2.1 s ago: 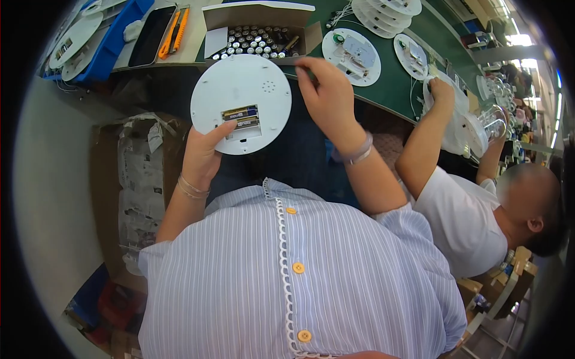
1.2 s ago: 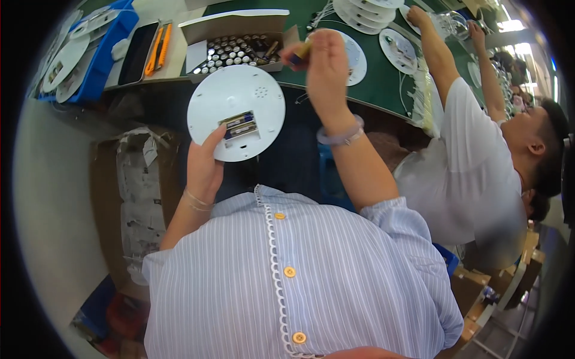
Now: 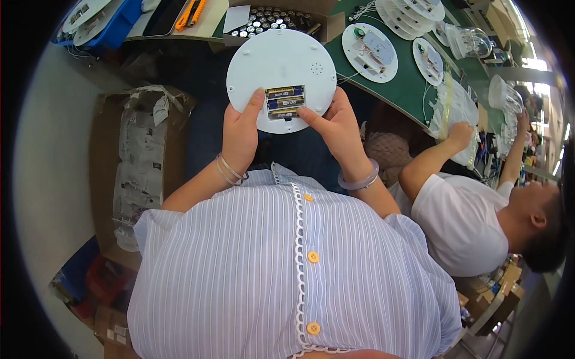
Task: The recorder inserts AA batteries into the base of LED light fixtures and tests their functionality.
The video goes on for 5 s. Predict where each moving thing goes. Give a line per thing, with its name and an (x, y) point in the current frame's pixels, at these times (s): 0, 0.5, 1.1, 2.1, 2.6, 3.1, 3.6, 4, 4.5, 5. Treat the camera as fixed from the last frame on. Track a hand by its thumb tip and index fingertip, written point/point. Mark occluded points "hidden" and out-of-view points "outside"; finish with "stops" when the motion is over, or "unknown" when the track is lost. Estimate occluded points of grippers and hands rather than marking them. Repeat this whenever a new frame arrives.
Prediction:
round white LED fixture base: (281, 81) (219, 68) (75, 128) (99, 290) (80, 271) (298, 89) (374, 75) (377, 55) (366, 51) (375, 49)
gold and blue AA battery: (285, 113) (228, 98) hidden hidden hidden hidden hidden hidden hidden hidden
left hand: (259, 93)/(268, 83) (187, 88)/(197, 72) (96, 109)/(168, 47) unknown
right hand: (301, 111)/(313, 87) (315, 41)/(318, 27) (200, 168)/(175, 126) (281, 182)/(264, 149) (292, 194)/(273, 155) (378, 97)/(369, 55) (419, 83)/(408, 76) (398, 39)/(394, 46) (384, 34)/(386, 43) (360, 56)/(387, 44)

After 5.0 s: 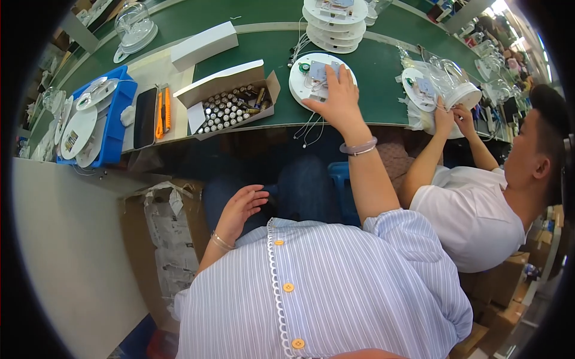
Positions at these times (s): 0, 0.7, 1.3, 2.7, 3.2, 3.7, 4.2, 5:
round white LED fixture base: hidden hidden hidden (144, 247) (248, 168) (268, 150) (288, 156) (289, 157)
gold and blue AA battery: hidden hidden hidden (309, 136) (313, 155) (331, 137) (305, 165) (296, 166)
left hand: (252, 191)/(262, 186) (249, 192)/(258, 186) (191, 196)/(194, 190) (134, 261)/(136, 266) (209, 185)/(212, 177) (252, 165)/(257, 152) (263, 162)/(275, 156) (268, 168)/(278, 159)
right hand: (312, 93)/(331, 69) (311, 91)/(325, 62) (258, 93)/(262, 86) (294, 139)/(299, 136) (293, 154)/(287, 153) (334, 141)/(328, 132) (305, 173)/(306, 160) (311, 161)/(316, 138)

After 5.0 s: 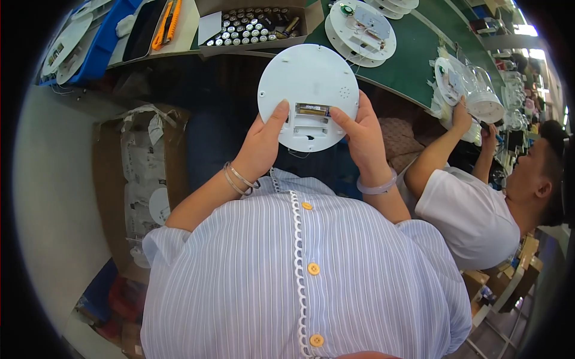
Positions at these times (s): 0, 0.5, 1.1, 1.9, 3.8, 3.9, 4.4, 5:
round white LED fixture base: (308, 98) (292, 100) (251, 90) (256, 86) (258, 91) (249, 92) (241, 95) (243, 88)
gold and blue AA battery: (313, 110) (293, 113) (254, 99) (258, 94) (258, 106) (245, 104) (240, 103) (248, 95)
gold and blue AA battery: hidden hidden hidden (256, 108) (262, 118) (250, 116) (244, 113) (251, 105)
left hand: (284, 103)/(293, 97) (265, 109)/(277, 101) (219, 103)/(230, 92) (232, 100)/(245, 88) (249, 118)/(230, 89) (237, 116)/(227, 89) (212, 104)/(218, 93) (220, 98)/(224, 86)
right hand: (334, 109)/(341, 87) (310, 111)/(325, 86) (286, 31)/(282, 25) (276, 114)/(268, 100) (287, 97)/(295, 71) (284, 86)/(291, 58) (274, 33)/(274, 26) (273, 26)/(270, 17)

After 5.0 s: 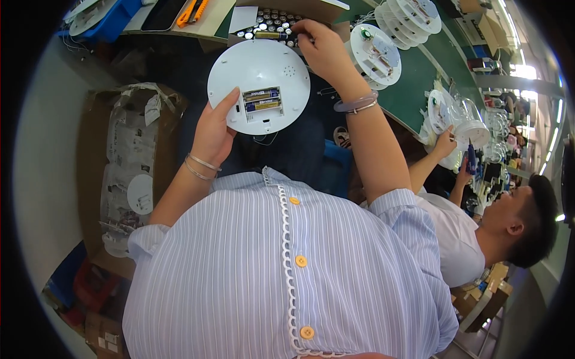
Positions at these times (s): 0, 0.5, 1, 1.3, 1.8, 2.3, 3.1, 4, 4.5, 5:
round white LED fixture base: (259, 86) (259, 88) (263, 83) (269, 82) (266, 83) (130, 55) (62, 264) (362, 74) (382, 50) (386, 49)
gold and blue AA battery: (261, 94) (261, 95) (267, 91) (274, 94) (271, 94) (125, 79) (80, 278) hidden hidden hidden
gold and blue AA battery: (262, 104) (263, 106) (269, 103) (276, 104) (272, 105) (140, 94) (86, 323) hidden hidden hidden
gold and blue AA battery: (270, 35) (280, 25) (276, 112) (280, 113) (272, 115) (153, 110) (95, 346) hidden hidden hidden
left hand: (237, 91)/(239, 80) (234, 91)/(240, 84) (236, 87)/(243, 77) (241, 90)/(246, 78) (240, 92)/(246, 82) (124, 99)/(131, 62) unknown
right hand: (299, 34)/(297, 26) (285, 35)/(284, 23) (293, 117)/(295, 96) (301, 108)/(300, 91) (289, 110)/(302, 83) (269, 161)/(260, 160) (283, 220)/(254, 208) (385, 101)/(386, 83) (406, 52)/(399, 52) (421, 53)/(425, 55)

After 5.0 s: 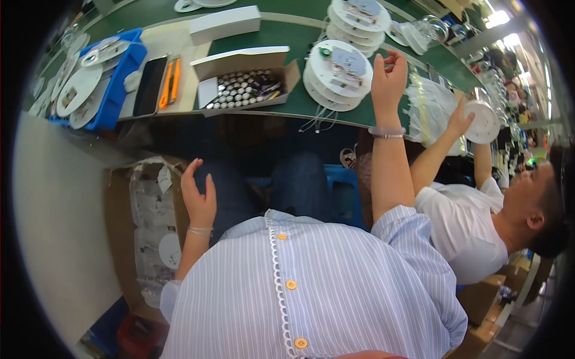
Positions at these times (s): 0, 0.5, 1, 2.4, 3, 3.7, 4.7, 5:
round white LED fixture base: (171, 251) (174, 247) (176, 246) (159, 182) (245, 151) (253, 140) (276, 158) (269, 160)
gold and blue AA battery: hidden hidden hidden (289, 85) (270, 150) (267, 139) (287, 160) (295, 159)
gold and blue AA battery: hidden hidden hidden (295, 106) (294, 163) (333, 149) (327, 160) (328, 165)
left hand: (209, 177)/(198, 160) (173, 257)/(163, 254) (186, 257)/(182, 257) (136, 203)/(144, 179) (230, 148)/(246, 131) (246, 148)/(249, 131) (249, 146)/(272, 138) (247, 148)/(270, 139)
right hand: (380, 55)/(386, 55) (265, 86)/(260, 75) (266, 87)/(264, 79) (296, 81)/(285, 88) (274, 163)/(278, 149) (314, 143)/(326, 125) (308, 153)/(319, 129) (311, 165)/(307, 154)

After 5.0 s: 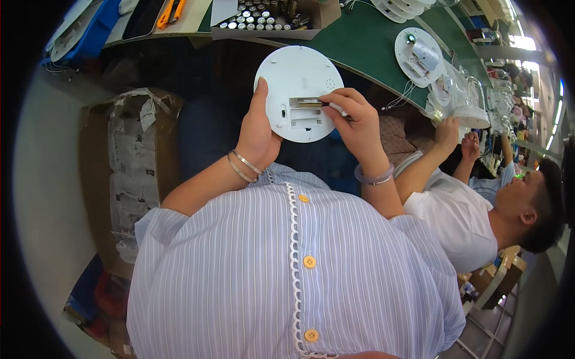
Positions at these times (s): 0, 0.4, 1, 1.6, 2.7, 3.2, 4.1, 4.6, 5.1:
round white LED fixture base: (298, 93) (300, 95) (296, 87) (292, 90) (308, 78) (309, 86) (312, 79) (307, 80) (229, 75)
gold and blue AA battery: (310, 103) (308, 102) (303, 99) (295, 101) (315, 88) (308, 97) (312, 89) (305, 92) (230, 83)
gold and blue AA battery: (347, 117) (344, 120) (348, 99) (342, 97) (348, 104) (303, 109) (312, 100) (304, 104) (234, 93)
right hand: (328, 113)/(325, 100) (326, 119)/(326, 103) (320, 96)/(333, 78) (312, 99)/(330, 84) (350, 111)/(353, 94) (317, 117)/(319, 106) (353, 93)/(339, 86) (344, 96)/(337, 81) (304, 21)/(305, 19)

